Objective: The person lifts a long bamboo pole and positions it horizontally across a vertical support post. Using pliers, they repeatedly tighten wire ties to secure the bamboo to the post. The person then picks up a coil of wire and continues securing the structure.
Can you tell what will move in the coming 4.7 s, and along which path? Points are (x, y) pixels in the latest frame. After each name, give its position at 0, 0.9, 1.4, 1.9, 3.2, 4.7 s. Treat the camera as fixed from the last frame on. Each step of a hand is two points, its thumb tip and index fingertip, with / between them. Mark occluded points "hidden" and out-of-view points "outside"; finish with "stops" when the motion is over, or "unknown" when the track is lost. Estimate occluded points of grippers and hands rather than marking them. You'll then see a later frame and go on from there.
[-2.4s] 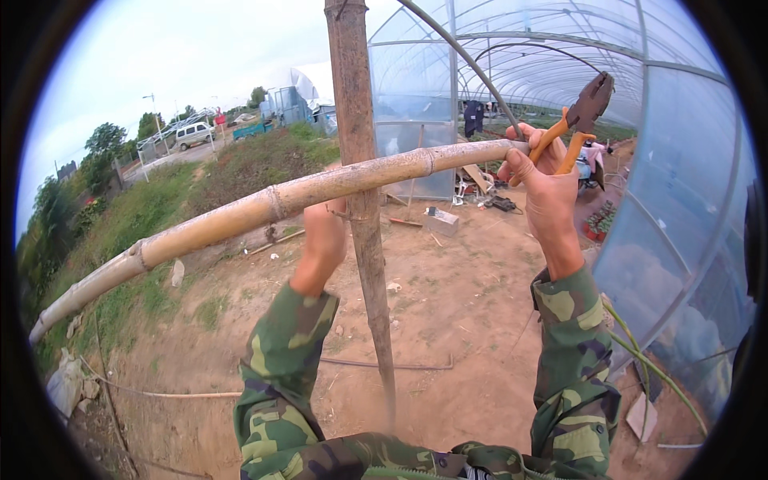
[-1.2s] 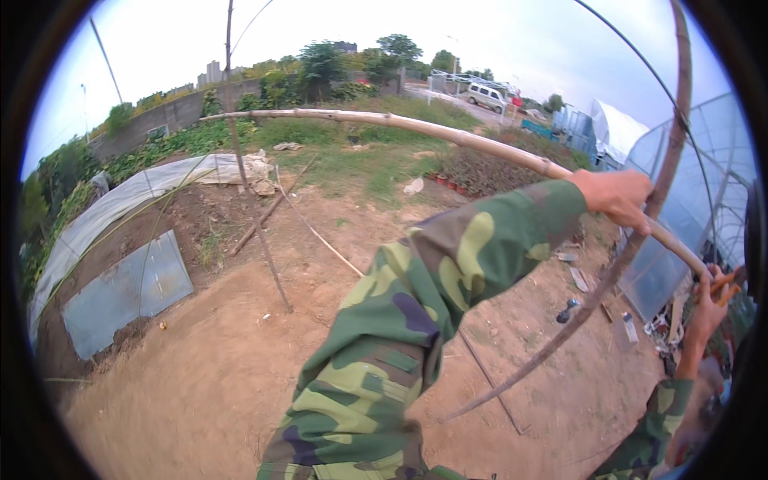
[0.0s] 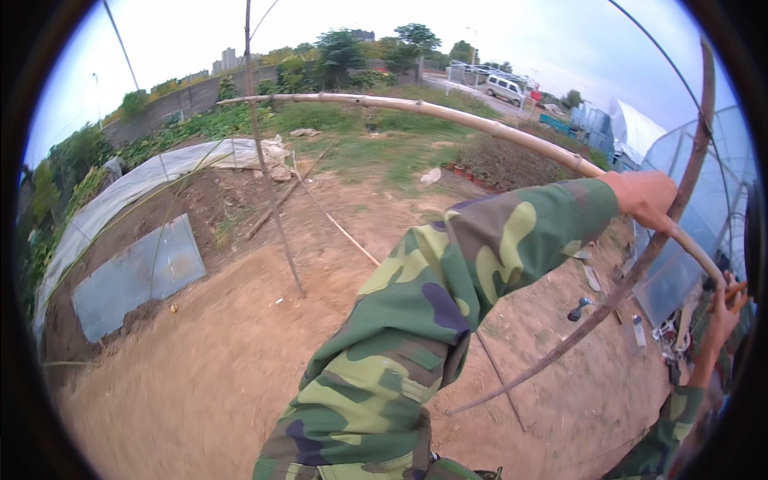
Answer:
long bamboo pole: (490, 126) (529, 135) (522, 122) (496, 120) (473, 110) (471, 108)
orange-handled pliers: (733, 290) hidden (731, 297) (704, 272) (666, 260) (624, 263)
short wire tie: (632, 249) (632, 249) (632, 249) (632, 249) (679, 226) (642, 216)
left hand: (669, 238)/(654, 212) (662, 220)/(659, 203) (671, 219)/(670, 199) (669, 223)/(674, 189) (666, 214)/(658, 197) (674, 226)/(651, 201)
right hand: (722, 283)/(730, 273) (717, 332)/(716, 341) (702, 291)/(703, 301) (668, 280)/(670, 292) (632, 259)/(632, 257) (588, 283)/(589, 280)

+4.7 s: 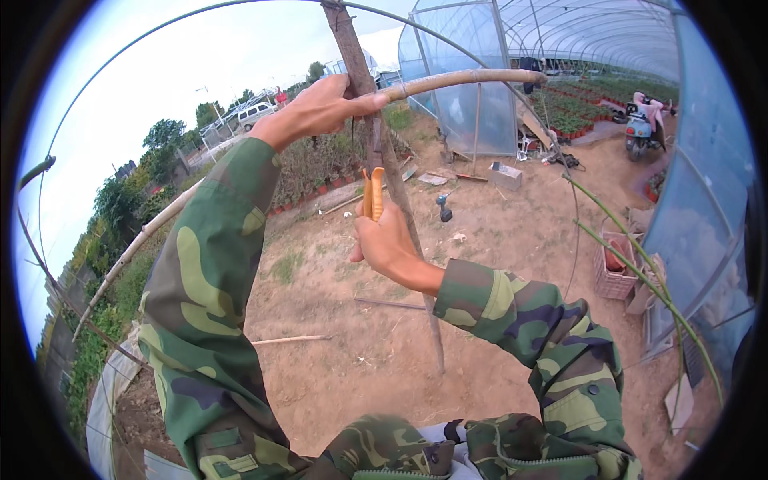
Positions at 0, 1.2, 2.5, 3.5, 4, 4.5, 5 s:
long bamboo pole: (162, 217) (156, 239) (164, 230) stops
orange-handled pliers: (374, 174) (373, 184) (416, 149) (418, 93) (426, 115) (423, 111) (427, 106)
short wire tie: (373, 120) (340, 149) (366, 139) (375, 129) (375, 129) (371, 130) (374, 123)
left hand: (383, 102)/(353, 109) (358, 127)/(343, 130) (364, 132)/(348, 127) (376, 127)/(359, 123) (366, 121)/(360, 84) (358, 129)/(364, 99) (358, 125)/(351, 110)
right hand: (359, 220)/(359, 217) (399, 216)/(401, 221) (449, 172)/(453, 175) (452, 77)/(471, 71) (485, 108)/(489, 120) (483, 97)/(486, 106) (487, 104)/(493, 111)

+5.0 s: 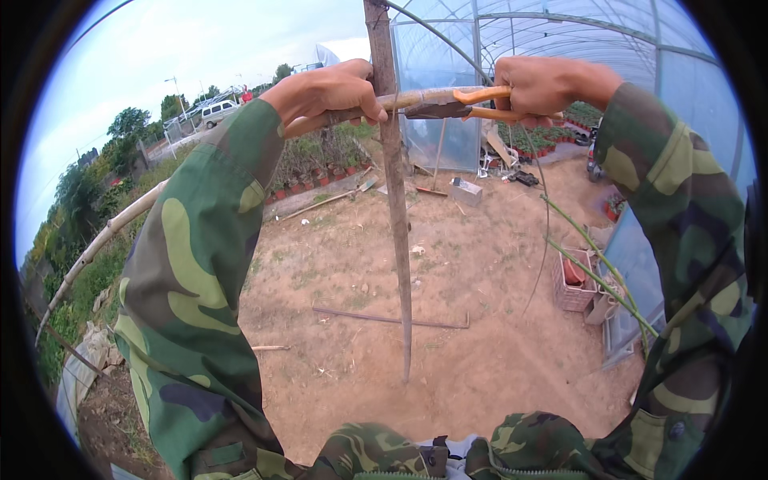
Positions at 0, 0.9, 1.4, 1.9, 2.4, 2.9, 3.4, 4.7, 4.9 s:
orange-handled pliers: (463, 104) (437, 66) (485, 156) (416, 154) (427, 143) (423, 141) (412, 145) (416, 141) (407, 147)
short wire tie: (394, 114) (393, 108) (391, 105) (391, 105) (384, 103) (380, 104) stops
left hand: (381, 113)/(370, 97) (385, 115)/(374, 109) (386, 110)/(376, 102) (375, 117)/(372, 99) (361, 118)/(360, 95) (355, 120)/(354, 98) (357, 116)/(354, 98) (361, 111)/(357, 96) (369, 112)/(367, 98)
right hand: (525, 112)/(529, 120) (482, 41)/(507, 37) (538, 206)/(491, 189) (447, 217)/(376, 181) (441, 196)/(402, 160) (430, 196)/(402, 162) (423, 211)/(376, 172) (406, 178)/(410, 188) (406, 206)/(428, 198)

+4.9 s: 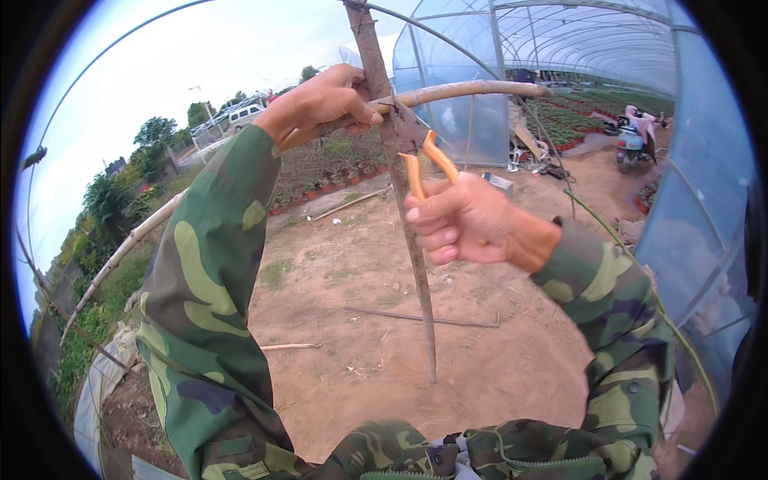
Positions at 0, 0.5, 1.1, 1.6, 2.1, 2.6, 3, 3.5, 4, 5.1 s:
long bamboo pole: (150, 224) (184, 200) (186, 198) (175, 208) (161, 222) (169, 208) (189, 190) (186, 194) (178, 203) (196, 188)
orange-handled pliers: (419, 151) (467, 126) (504, 143) (443, 154) (429, 155) (431, 145) (439, 134) (437, 138) (437, 142) (463, 132)
short wire tie: (394, 104) (433, 102) (447, 97) (413, 98) (394, 106) (403, 101) (420, 92) (417, 95) (413, 99) (437, 100)
left hand: (385, 115)/(384, 100) (405, 112)/(397, 101) (416, 106)/(409, 101) (398, 113)/(398, 90) (383, 118)/(381, 94) (389, 112)/(391, 84) (409, 106)/(407, 82) (404, 107)/(402, 83) (402, 110)/(398, 89) (420, 109)/(409, 99)
right hand: (420, 212)/(444, 203) (509, 174)/(526, 166) (538, 179)/(546, 180) (476, 212)/(428, 201) (468, 207)/(418, 205) (462, 195)/(416, 179) (460, 184)/(415, 179) (464, 190)/(414, 185) (464, 193)/(427, 189) (491, 192)/(503, 191)

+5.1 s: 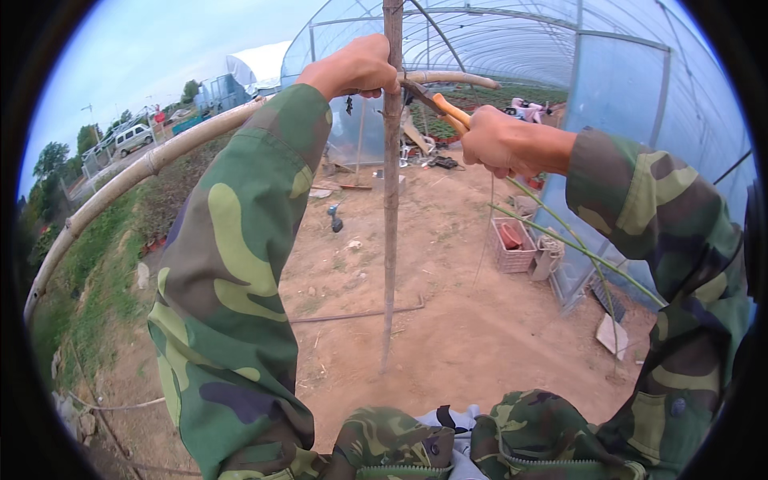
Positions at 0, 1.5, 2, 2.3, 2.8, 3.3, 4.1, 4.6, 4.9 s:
long bamboo pole: (130, 175) (123, 190) (116, 196) (121, 189) (122, 179) (127, 181) (151, 149) (130, 151) (67, 165)
orange-handled pliers: (443, 107) (435, 128) (435, 128) (435, 125) (441, 120) (440, 126) (462, 105) (486, 139) (459, 109)
short wire tie: (403, 83) (417, 81) (423, 80) (429, 77) (441, 71) (442, 77) (408, 88) (460, 40) (460, 40)
left hand: (396, 88)/(383, 79) (376, 94)/(365, 69) (377, 96)/(357, 64) (380, 96)/(354, 65) (379, 90)/(362, 64) (380, 84)/(373, 62) (396, 76)/(376, 79) (410, 48)/(389, 58) (390, 25)/(373, 36)
right hand: (470, 153)/(475, 153) (460, 160)/(428, 165) (461, 164)/(428, 169) (466, 165)/(428, 169) (467, 151)/(441, 154) (439, 153)/(444, 161) (487, 133)/(492, 114) (490, 162)/(464, 172) (481, 142)/(435, 149)

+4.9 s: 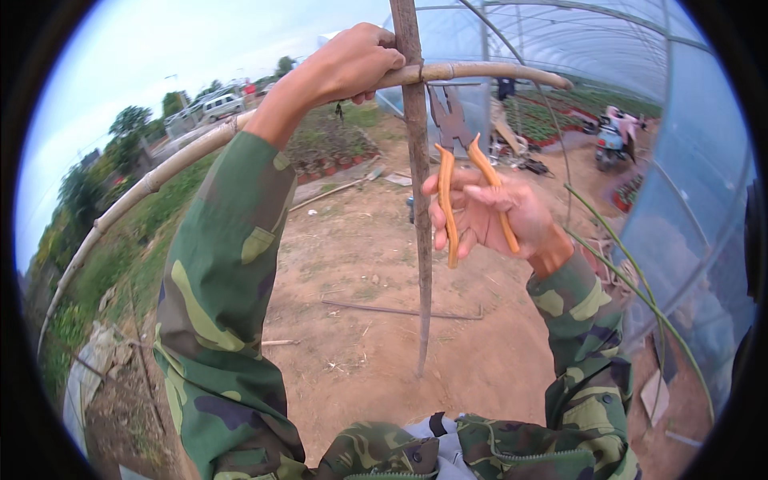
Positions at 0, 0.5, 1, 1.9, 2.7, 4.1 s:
long bamboo pole: (149, 182) (127, 219) (139, 204) (159, 188) (197, 165) (135, 212)
orange-handled pliers: (460, 149) (424, 171) (422, 164) (438, 153) (516, 131) (442, 159)
short wire tie: (421, 76) (421, 76) (435, 88) (438, 86) (459, 94) (427, 90)
left hand: (405, 60)/(398, 68) (370, 71)/(361, 78) (372, 71)/(357, 82) (386, 48)/(381, 75) (435, 85)/(420, 88) (393, 66)/(369, 69)
right hand: (477, 184)/(433, 187) (446, 207)/(408, 214) (438, 213)/(407, 211) (425, 213)/(430, 205) (545, 156)/(539, 129) (480, 214)/(431, 212)

